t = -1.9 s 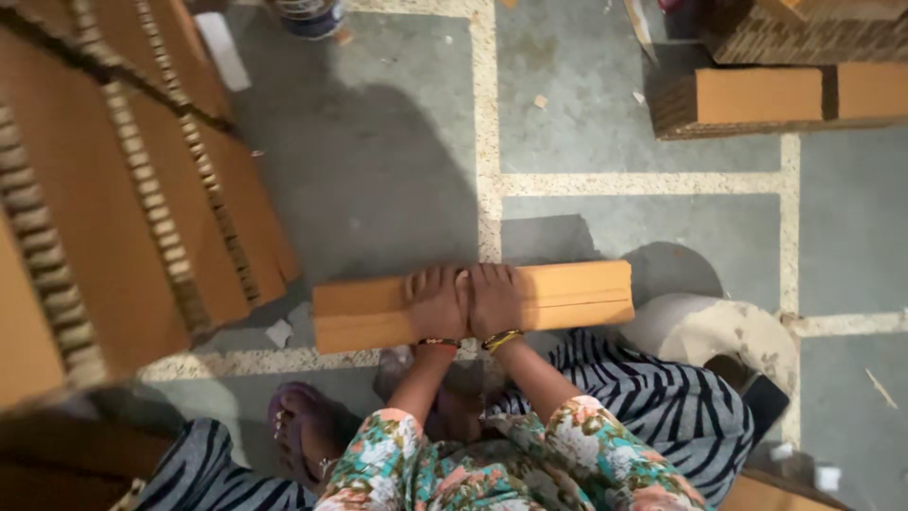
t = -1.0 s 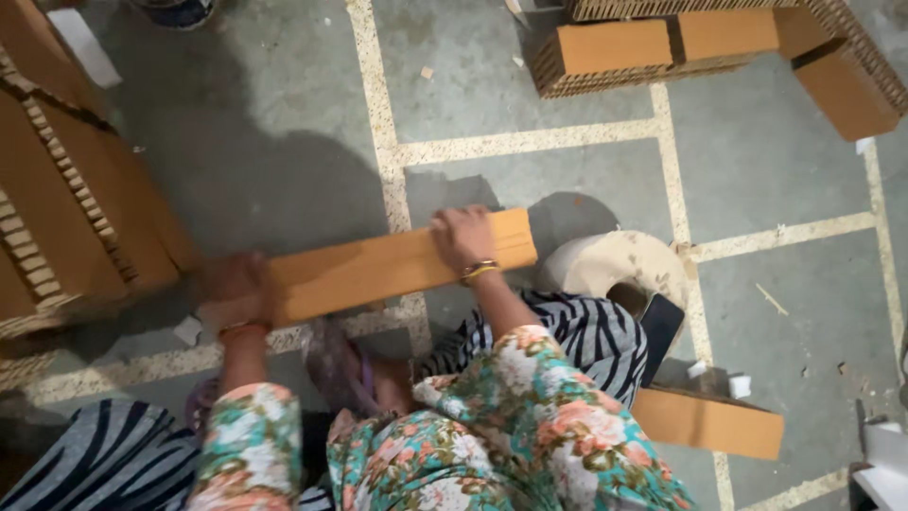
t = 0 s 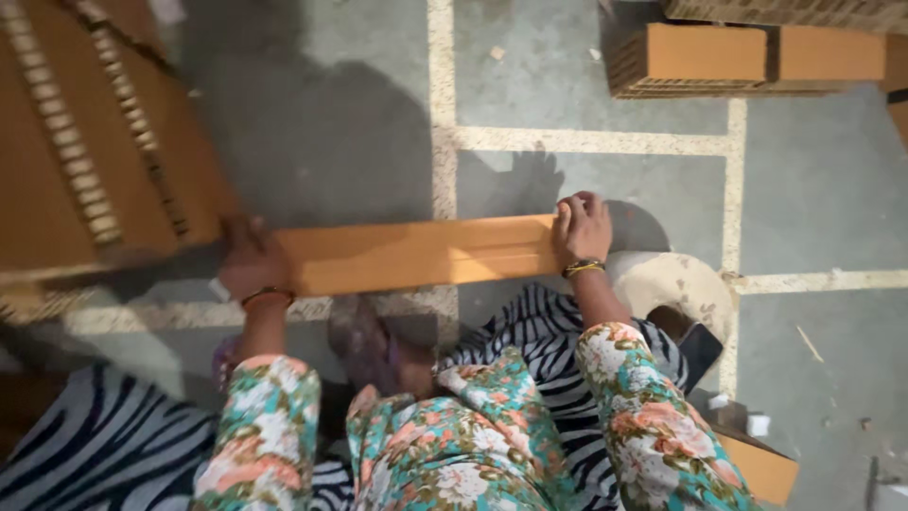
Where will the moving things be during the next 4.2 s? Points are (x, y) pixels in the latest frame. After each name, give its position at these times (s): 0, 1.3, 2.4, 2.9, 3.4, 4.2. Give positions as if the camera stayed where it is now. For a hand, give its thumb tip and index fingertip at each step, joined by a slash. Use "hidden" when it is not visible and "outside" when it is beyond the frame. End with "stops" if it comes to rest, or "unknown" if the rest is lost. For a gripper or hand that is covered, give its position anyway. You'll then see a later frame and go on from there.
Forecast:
long orange-brown honeycomb cardboard block: (418, 253) (412, 254) (411, 233) (419, 241) (421, 241) (408, 245)
left hand: (260, 219)/(241, 214) (438, 221)/(427, 207) (277, 198)/(265, 195) (418, 226)/(410, 209) (445, 225)/(436, 205) (254, 210)/(251, 226)
right hand: (560, 208)/(559, 207) (440, 222)/(440, 215) (567, 195)/(562, 198) (448, 218)/(452, 207) (445, 218)/(446, 202) (557, 190)/(553, 199)

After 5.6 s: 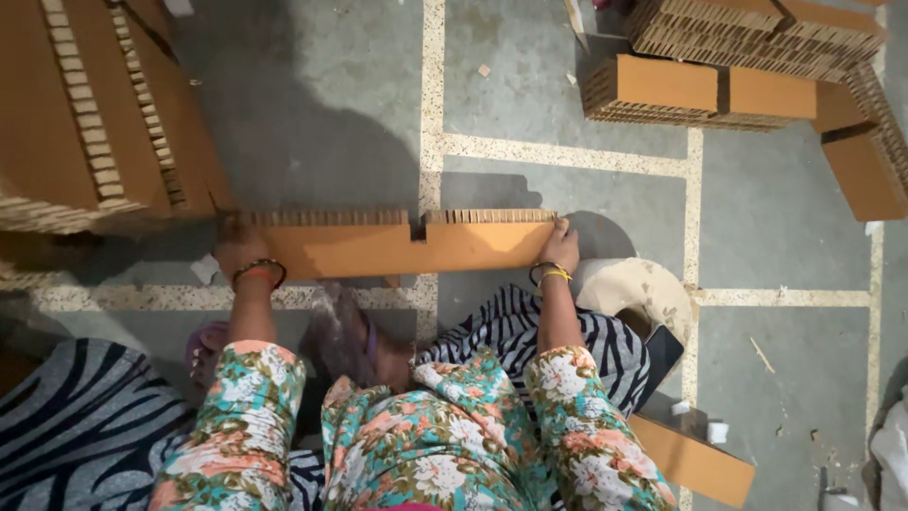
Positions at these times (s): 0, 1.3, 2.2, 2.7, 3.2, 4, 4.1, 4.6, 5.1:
left hand: (247, 216)/(247, 215) (389, 224)/(372, 218) (423, 222)/(415, 211) (267, 192)/(264, 210) (262, 182)/(257, 207) (422, 208)/(413, 207) (423, 206)/(413, 207) (426, 195)/(417, 205) (256, 192)/(244, 190)
right hand: (566, 216)/(564, 226) (445, 223)/(456, 218) (436, 216)/(436, 213) (525, 203)/(522, 214) (533, 187)/(529, 203) (424, 208)/(425, 193) (424, 201)/(425, 188) (426, 193)/(429, 192) (531, 201)/(540, 198)

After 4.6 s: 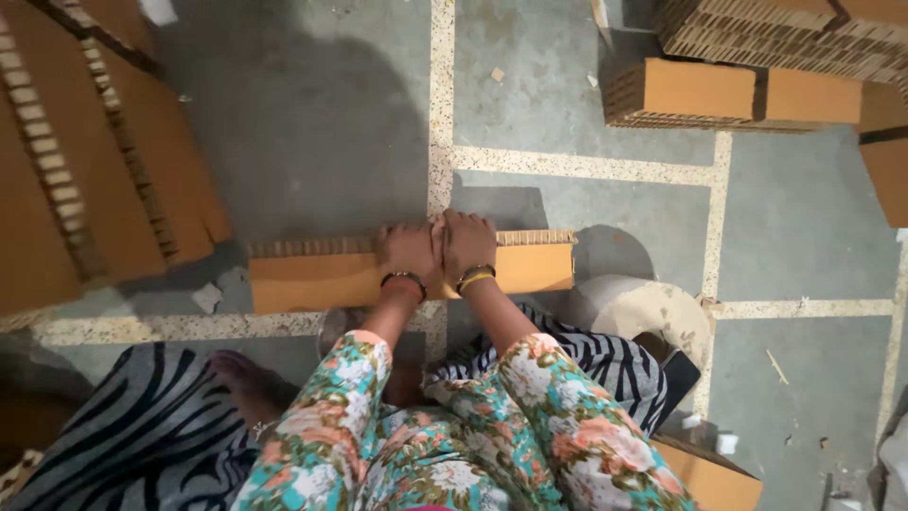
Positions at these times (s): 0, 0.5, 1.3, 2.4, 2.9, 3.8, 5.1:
long orange-brown honeycomb cardboard block: (413, 271) (406, 271) (404, 264) (411, 250) (411, 266) (418, 276) (396, 265)
left hand: (440, 227)/(430, 234) (260, 226)/(247, 221) (244, 221)/(236, 217) (216, 238)/(234, 260) (217, 255)/(239, 269) (446, 303)/(429, 243) (262, 235)/(257, 239)
right hand: (441, 227)/(444, 223) (552, 228)/(561, 223) (576, 224)/(565, 232) (583, 230)/(583, 239) (580, 249)/(574, 248) (435, 249)/(436, 240) (530, 228)/(527, 232)

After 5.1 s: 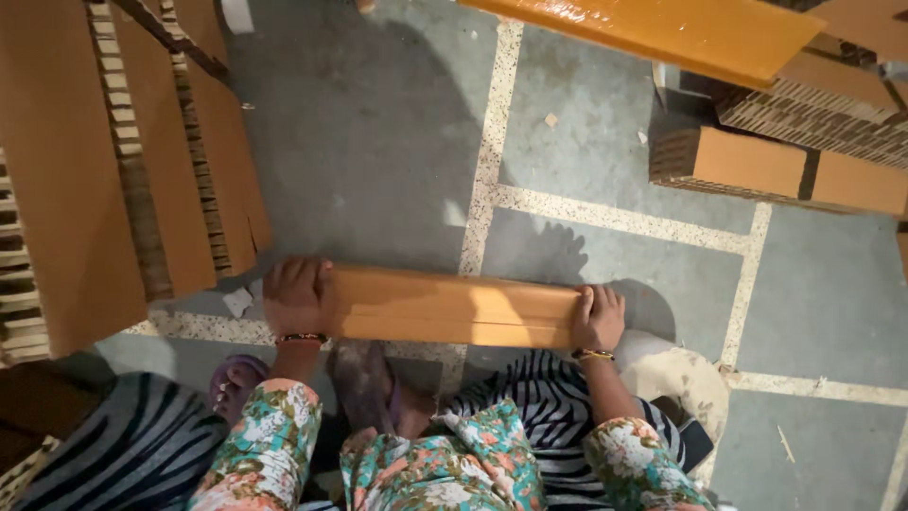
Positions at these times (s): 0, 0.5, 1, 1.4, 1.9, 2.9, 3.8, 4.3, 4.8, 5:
long orange-brown honeycomb cardboard block: (451, 309) (458, 312) (457, 317) (453, 317) (450, 313) (433, 316) (455, 295) (449, 312) (434, 298) (435, 293)
left hand: (326, 266)/(319, 268) (349, 270)/(337, 267) (477, 296)/(466, 283) (487, 287)/(480, 283) (372, 269)/(349, 254) (311, 272)/(295, 275) (462, 278)/(452, 261) (391, 286)/(380, 276) (310, 255)/(301, 252) (311, 253)/(303, 249)
right hand: (588, 288)/(582, 288) (580, 295)/(581, 294) (480, 300)/(481, 289) (485, 293)/(489, 286) (533, 292)/(539, 285) (568, 292)/(574, 290) (459, 276)/(461, 265) (489, 305)/(489, 287) (556, 286)/(557, 281) (556, 280)/(559, 277)

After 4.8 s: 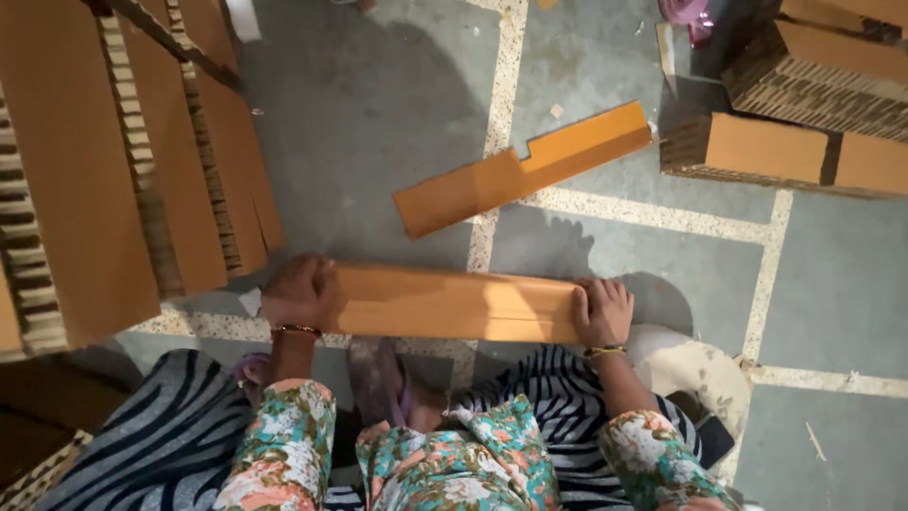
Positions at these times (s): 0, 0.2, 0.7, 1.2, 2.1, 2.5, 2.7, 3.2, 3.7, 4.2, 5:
long orange-brown honeycomb cardboard block: (454, 305) (455, 300) (454, 315) (486, 321) (476, 314) (470, 310) (473, 299) (487, 294) (459, 302) (456, 306) (447, 303)
left hand: (330, 265)/(322, 261) (331, 263)/(323, 259) (338, 269)/(326, 267) (498, 299)/(487, 286) (381, 295)/(368, 272) (345, 273)/(342, 269) (351, 263)/(346, 257) (453, 332)/(454, 265) (423, 337)/(447, 261) (334, 327)/(380, 261) (354, 322)/(379, 261)
right hand: (578, 290)/(580, 285) (579, 283)/(581, 280) (563, 299)/(566, 294) (500, 298)/(500, 287) (566, 313)/(575, 291) (613, 292)/(608, 285) (619, 286)/(609, 279) (641, 282)/(643, 286) (583, 333)/(611, 289) (570, 345)/(561, 290) (564, 329)/(554, 287)

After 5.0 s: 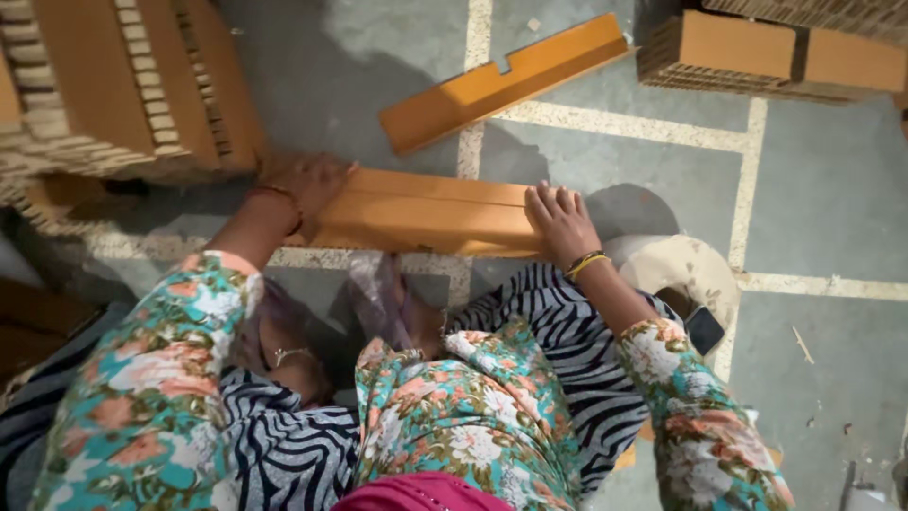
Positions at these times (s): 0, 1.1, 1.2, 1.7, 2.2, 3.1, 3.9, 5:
long orange-brown honeycomb cardboard block: (423, 214) (423, 221) (425, 217) (423, 227) (420, 230) (425, 216) (413, 194) (418, 217)
left hand: (331, 231)/(352, 170) (417, 253)/(433, 190) (407, 248)/(423, 193) (283, 244)/(335, 201) (287, 247)/(343, 203) (421, 241)/(429, 188) (306, 201)/(334, 164) (337, 229)/(365, 184)
right hand: (540, 240)/(527, 196) (469, 256)/(457, 213) (489, 245)/(472, 208) (543, 255)/(511, 233) (540, 257)/(510, 234) (431, 251)/(436, 203) (523, 224)/(500, 185) (478, 253)/(481, 198)

